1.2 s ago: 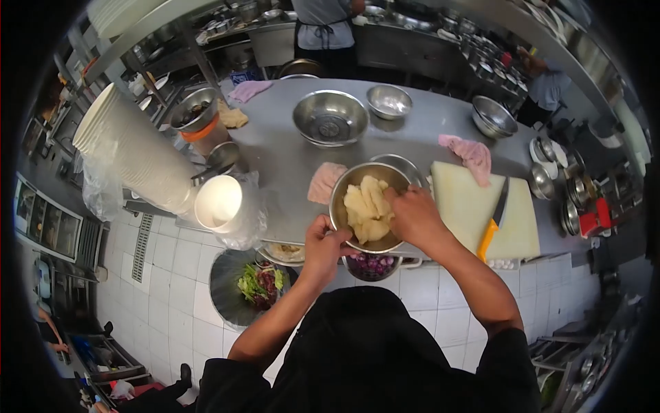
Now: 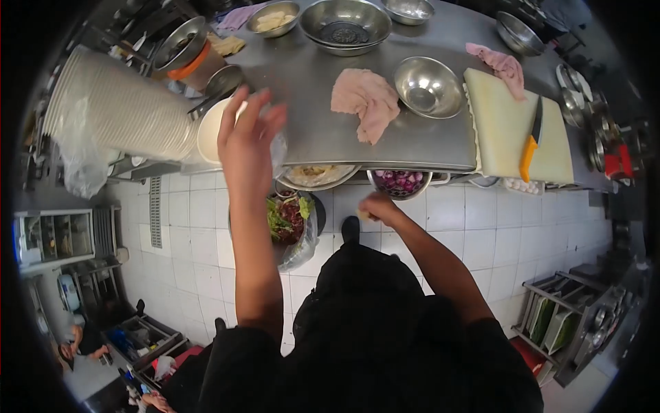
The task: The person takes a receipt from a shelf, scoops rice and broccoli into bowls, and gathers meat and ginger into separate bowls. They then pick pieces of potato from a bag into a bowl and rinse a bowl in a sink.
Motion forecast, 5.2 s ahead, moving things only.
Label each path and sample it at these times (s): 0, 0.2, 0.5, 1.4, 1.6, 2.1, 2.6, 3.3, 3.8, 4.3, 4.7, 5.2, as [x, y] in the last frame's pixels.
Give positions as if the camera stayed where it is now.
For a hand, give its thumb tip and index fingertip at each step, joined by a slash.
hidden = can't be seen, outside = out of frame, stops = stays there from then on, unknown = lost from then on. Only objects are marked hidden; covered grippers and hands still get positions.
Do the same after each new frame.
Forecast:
empty steel bowl: [429, 88] [429, 88] [429, 88] [405, 86] [405, 84] [584, 141] [619, 212] [630, 244] [628, 217] [640, 231] [640, 246] [636, 268]
left hand: [255, 101]/[250, 91] [257, 207]/[248, 194] [407, 227]/[403, 218] [385, 90]/[378, 80] [381, 88]/[372, 86] [580, 155]/[577, 149] [621, 214]/[622, 209] [633, 241]/[634, 237] [630, 218]/[630, 214] [642, 230]/[642, 226] [643, 245]/[643, 242] [639, 264]/[640, 263]
right hand: [358, 206]/[360, 206] [351, 198]/[355, 192] [454, 258]/[452, 258] [503, 309]/[502, 310] [497, 313]/[495, 314] [549, 276]/[549, 279] [604, 242]/[602, 240] [619, 285]/[617, 286] [632, 263]/[630, 265] [637, 278]/[634, 283] [633, 293]/[630, 299] [628, 304]/[626, 309]

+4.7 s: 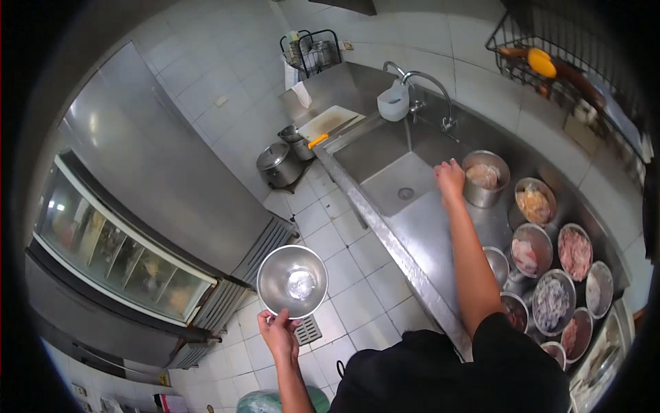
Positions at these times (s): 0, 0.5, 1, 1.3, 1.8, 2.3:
empty steel bowl: [292, 282] [338, 159] [407, 151] [395, 149] [399, 152] [386, 142]
chrome faucet handle: [449, 125] [443, 119] [430, 116] [430, 116] [430, 116] [439, 113]
left hand: [284, 309]/[274, 310] [324, 172]/[319, 169] [391, 152]/[391, 149] [382, 147]/[383, 143] [385, 147]/[388, 146] [370, 140]/[371, 134]
right hand: [440, 168]/[451, 159] [432, 121]/[442, 118] [401, 124]/[401, 125] [397, 117]/[396, 118] [398, 117]/[400, 121] [438, 127]/[439, 126]

